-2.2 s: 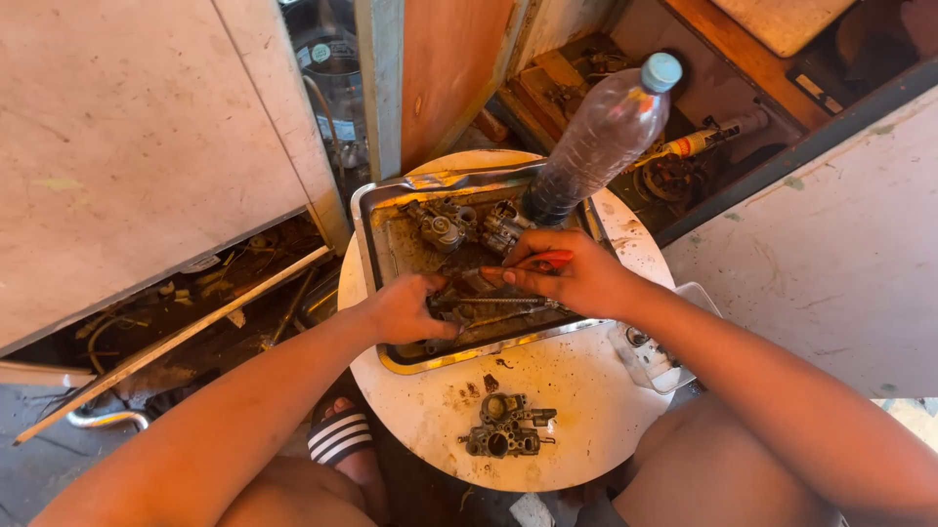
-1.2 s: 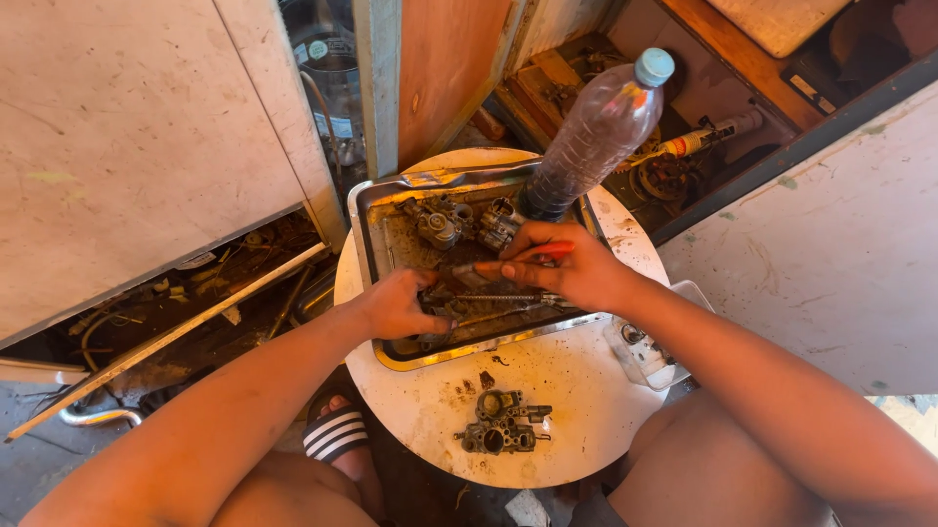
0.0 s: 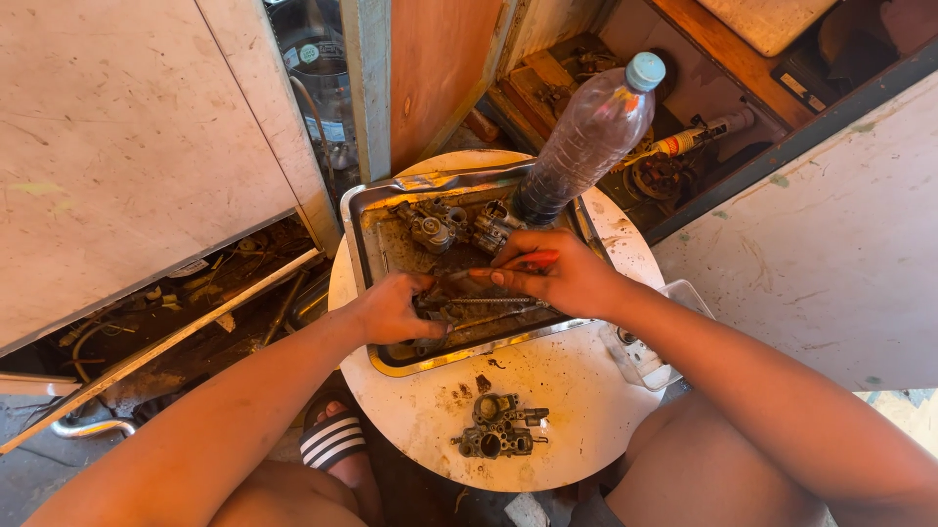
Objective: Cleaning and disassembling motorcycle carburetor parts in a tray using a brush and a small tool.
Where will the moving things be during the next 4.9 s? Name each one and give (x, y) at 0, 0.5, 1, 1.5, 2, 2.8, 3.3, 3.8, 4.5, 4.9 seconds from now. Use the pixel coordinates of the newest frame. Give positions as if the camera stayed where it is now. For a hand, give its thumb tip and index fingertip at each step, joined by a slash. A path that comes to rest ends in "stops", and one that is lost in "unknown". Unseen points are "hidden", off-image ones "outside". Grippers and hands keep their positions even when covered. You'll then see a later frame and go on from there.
left hand: (453, 325)/(437, 310) (452, 325)/(430, 313) (452, 325)/(430, 313) (453, 325)/(432, 313) (456, 324)/(426, 314) (456, 321)/(430, 313) (454, 327)/(427, 316) (453, 325)/(431, 314) (453, 322)/(436, 307) (462, 333)/(450, 293)
right hand: (496, 277)/(497, 273) (495, 273)/(496, 267) (502, 267)/(500, 260) (500, 268)/(501, 261) (490, 284)/(490, 282) (488, 291)/(494, 291) (488, 285)/(492, 280) (489, 292)/(494, 291) (480, 282)/(479, 282) (494, 264)/(498, 259)

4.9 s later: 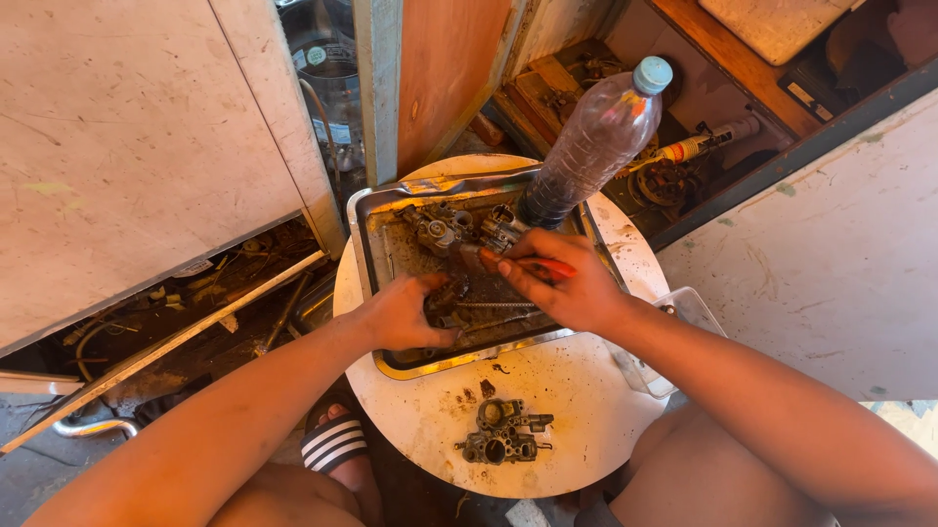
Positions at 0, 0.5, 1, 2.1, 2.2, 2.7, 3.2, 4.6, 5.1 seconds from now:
red-handled paintbrush: (510, 262) (533, 266) (521, 272) (536, 245) (535, 252) (525, 253) (495, 290) (514, 274) (475, 278)
grimy carburetor body: (443, 305) (450, 304) (454, 312) (447, 312) (444, 315) (449, 314) (441, 298) (420, 320) (421, 322)
left hand: (468, 337)/(456, 296) (461, 325)/(451, 260) (464, 332)/(454, 274) (459, 311)/(432, 278) (453, 303)/(431, 277) (456, 301)/(449, 283) (455, 311)/(441, 276) (425, 337)/(431, 293) (425, 339)/(431, 292)
right hand: (503, 268)/(507, 263) (525, 268)/(530, 266) (503, 268)/(509, 272) (538, 252)/(537, 241) (531, 260)/(530, 252) (521, 260)/(519, 253) (501, 296)/(487, 285) (544, 293)/(525, 274) (517, 303)/(483, 276)

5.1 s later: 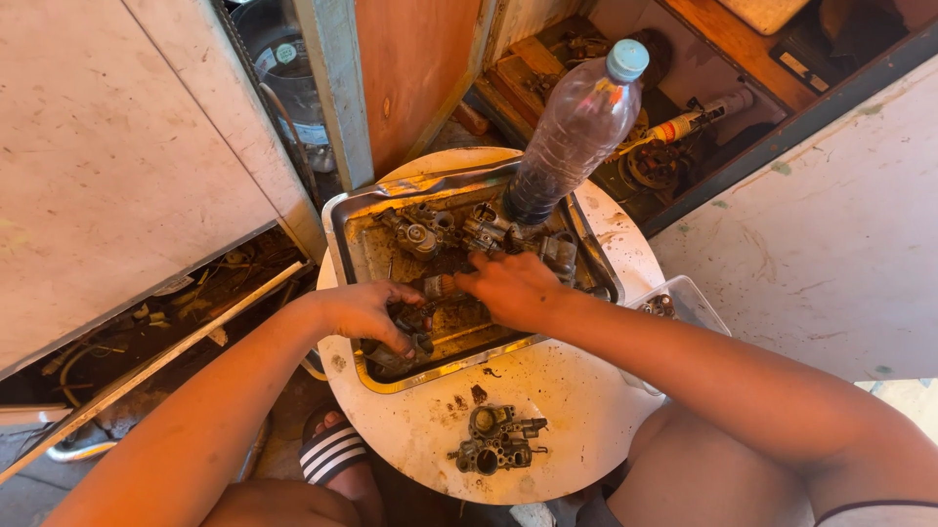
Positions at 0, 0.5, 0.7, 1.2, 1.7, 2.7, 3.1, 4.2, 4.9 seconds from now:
red-handled paintbrush: (457, 284) (461, 269) (457, 278) (511, 273) (519, 274) (504, 289) (489, 295) (483, 279) (513, 277)
right hand: (502, 307)/(466, 282) (504, 300)/(470, 262) (498, 308)/(469, 280) (548, 277)/(528, 257) (556, 278)/(524, 257) (521, 288)/(520, 283) (505, 301)/(499, 293) (534, 303)/(496, 277) (551, 301)/(520, 274)

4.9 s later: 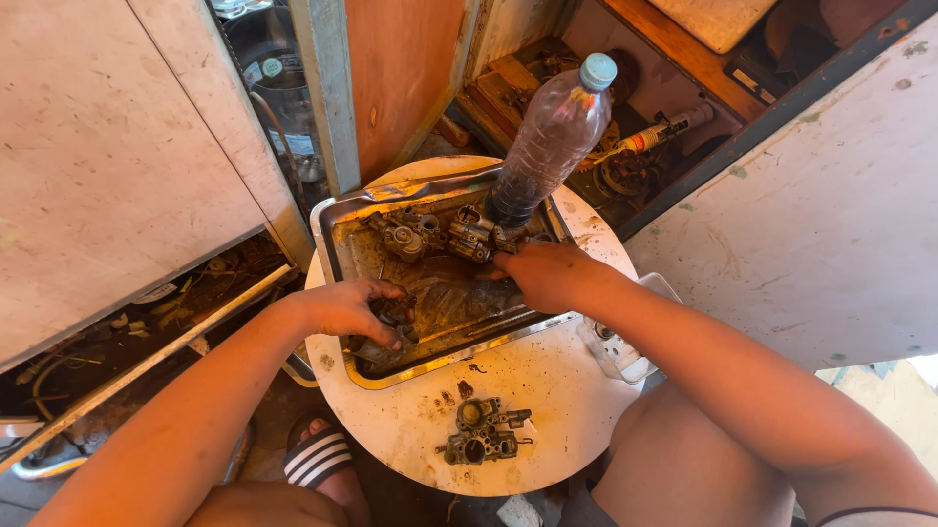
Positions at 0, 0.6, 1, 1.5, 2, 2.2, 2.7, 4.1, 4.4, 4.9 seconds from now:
red-handled paintbrush: (495, 272) (517, 283) (535, 267) (529, 228) (540, 263) (556, 256) (554, 291) stops
grimy carburetor body: (388, 326) (388, 326) (388, 327) (388, 327) (389, 327) (389, 327) (389, 327) (398, 328) (399, 332) (407, 329)
left hand: (403, 345)/(398, 294) (401, 344)/(398, 295) (405, 345)/(398, 292) (407, 344)/(398, 289) (405, 344)/(398, 293) (405, 344)/(398, 292) (403, 342)/(398, 292) (409, 347)/(406, 299) (423, 348)/(406, 299) (437, 349)/(414, 291)
right hand: (531, 293)/(502, 270) (537, 285)/(507, 281) (556, 255)/(540, 260) (552, 243)/(533, 219) (554, 270)/(538, 253) (575, 259)/(560, 243) (568, 281)/(566, 258) (592, 298)/(570, 288) (590, 311)/(584, 310) (552, 312)/(543, 314)

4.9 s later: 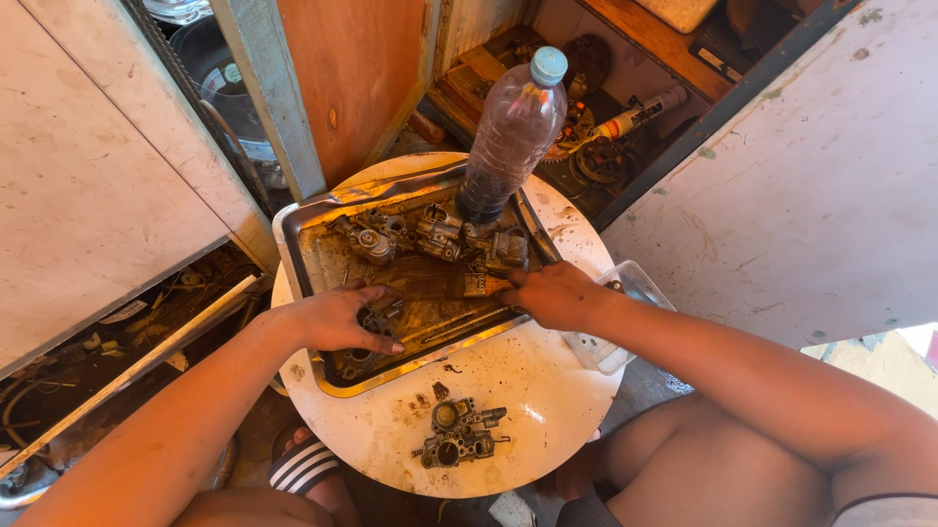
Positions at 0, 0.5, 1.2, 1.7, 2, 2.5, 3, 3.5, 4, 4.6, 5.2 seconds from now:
grimy carburetor body: (369, 334) (365, 343) (360, 356) stops
long-shaft screwdriver: (487, 324) (473, 309) (473, 256) (472, 257) (501, 229) (374, 238) (408, 240) (417, 235) (434, 286) (433, 295) (425, 272)
left hand: (403, 351)/(383, 294) (463, 326)/(455, 285) (409, 272)/(418, 262) (458, 263)/(464, 249) (416, 218)/(433, 223) (356, 186)/(365, 219) (449, 241)/(477, 230) (396, 194)/(417, 181) (461, 248)/(455, 260) (423, 238)/(422, 232) (435, 314)/(431, 278)
right hand: (522, 307)/(515, 309) (508, 317)/(491, 292) (519, 279)/(503, 257) (480, 258)/(473, 247) (498, 248)/(485, 211) (444, 301)/(437, 241) (442, 288)/(437, 225) (455, 300)/(450, 247) (449, 311)/(443, 277) (448, 281)/(438, 276) (456, 242)/(448, 238)

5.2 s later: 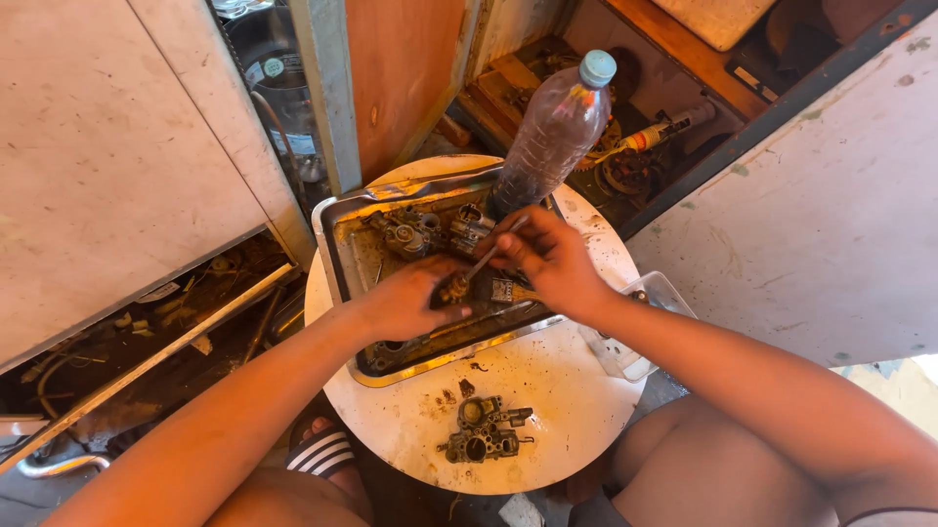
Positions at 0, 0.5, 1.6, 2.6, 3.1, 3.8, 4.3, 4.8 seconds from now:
grimy carburetor body: (393, 348) (393, 348) (393, 348) (435, 291) (445, 296) (440, 309) stops
long-shaft screwdriver: (481, 263) (472, 273) (425, 230) (540, 220) (654, 107) (498, 242) (469, 261) (502, 202)
left hand: (472, 308)/(466, 274) (459, 290)/(445, 270) (460, 234)/(480, 255) (444, 290)/(443, 272) (453, 328)/(439, 302) (495, 226)/(489, 132) (426, 134)/(414, 228) (449, 101)/(491, 73)
right hand: (499, 238)/(491, 234) (505, 274)/(498, 265) (480, 243)/(469, 236) (583, 168)/(576, 176) (663, 154)/(645, 137) (499, 290)/(494, 262) (474, 297)/(467, 279) (500, 264)/(494, 275)

